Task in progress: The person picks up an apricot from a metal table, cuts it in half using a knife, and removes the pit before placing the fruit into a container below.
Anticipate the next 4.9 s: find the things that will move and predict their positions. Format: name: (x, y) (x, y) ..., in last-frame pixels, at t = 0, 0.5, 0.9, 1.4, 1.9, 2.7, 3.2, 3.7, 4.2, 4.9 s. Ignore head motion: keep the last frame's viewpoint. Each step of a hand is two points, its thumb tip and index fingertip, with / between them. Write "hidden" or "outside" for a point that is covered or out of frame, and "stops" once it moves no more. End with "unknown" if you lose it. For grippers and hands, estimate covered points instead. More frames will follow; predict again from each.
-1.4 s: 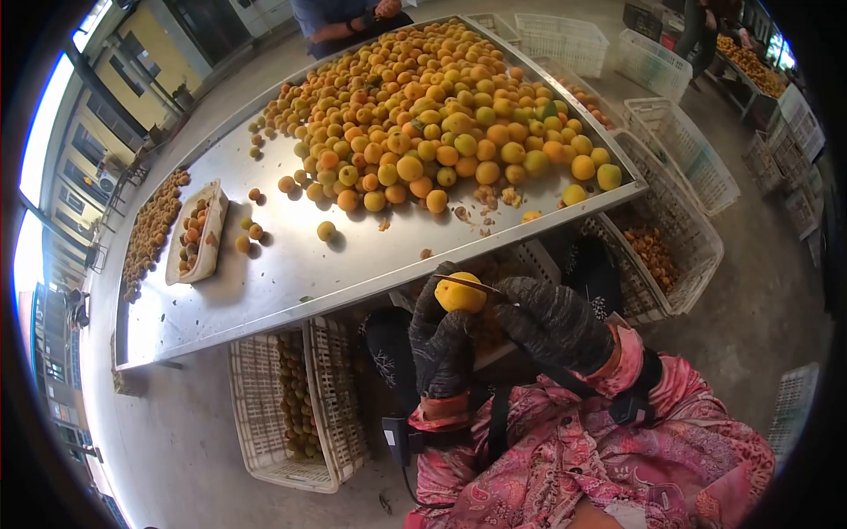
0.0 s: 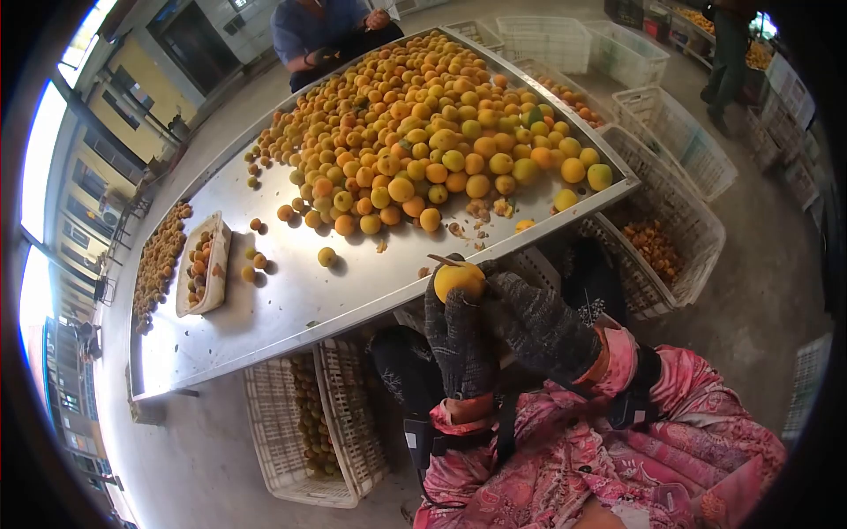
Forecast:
yellow apricot: (458, 282) (447, 267) (455, 268) (452, 271) (453, 271) (452, 272) (478, 300) (488, 305) (478, 305) (463, 307)
small curved knife: (461, 266) (452, 261) (458, 264) (481, 272) (477, 272) (473, 273) (479, 270) (479, 281) (477, 296) (535, 216)
left hand: (456, 292)/(463, 269) (431, 282)/(456, 265) (438, 275)/(448, 262) (461, 266)/(466, 264) (461, 262)/(471, 267) (465, 269)/(465, 265) (457, 286)/(481, 279) (474, 292)/(485, 279) (448, 295)/(463, 285) (467, 303)/(457, 281)
right hand: (494, 331)/(478, 297) (482, 325)/(465, 289) (488, 316)/(477, 279) (498, 305)/(475, 291) (490, 307)/(481, 279) (487, 312)/(470, 292) (492, 326)/(471, 279) (494, 323)/(481, 286) (483, 325)/(481, 292) (513, 240)/(505, 232)

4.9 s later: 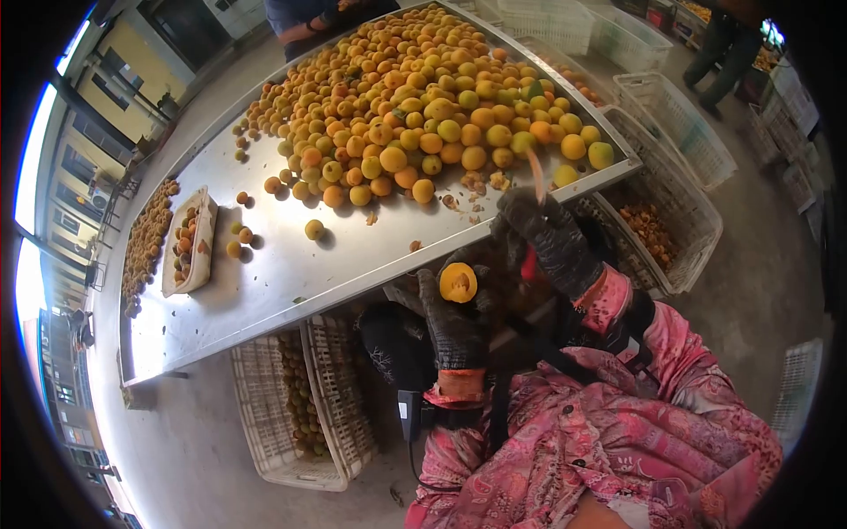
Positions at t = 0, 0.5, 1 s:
yellow apricot: (458, 283) (486, 281) (492, 280)
small curved knife: (539, 188) (591, 169) (583, 197)
left hand: (463, 279)/(452, 255) (452, 270)/(489, 261) (461, 269)/(487, 260)
right hand: (514, 213)/(506, 204) (537, 200)/(519, 167) (505, 235)/(500, 206)

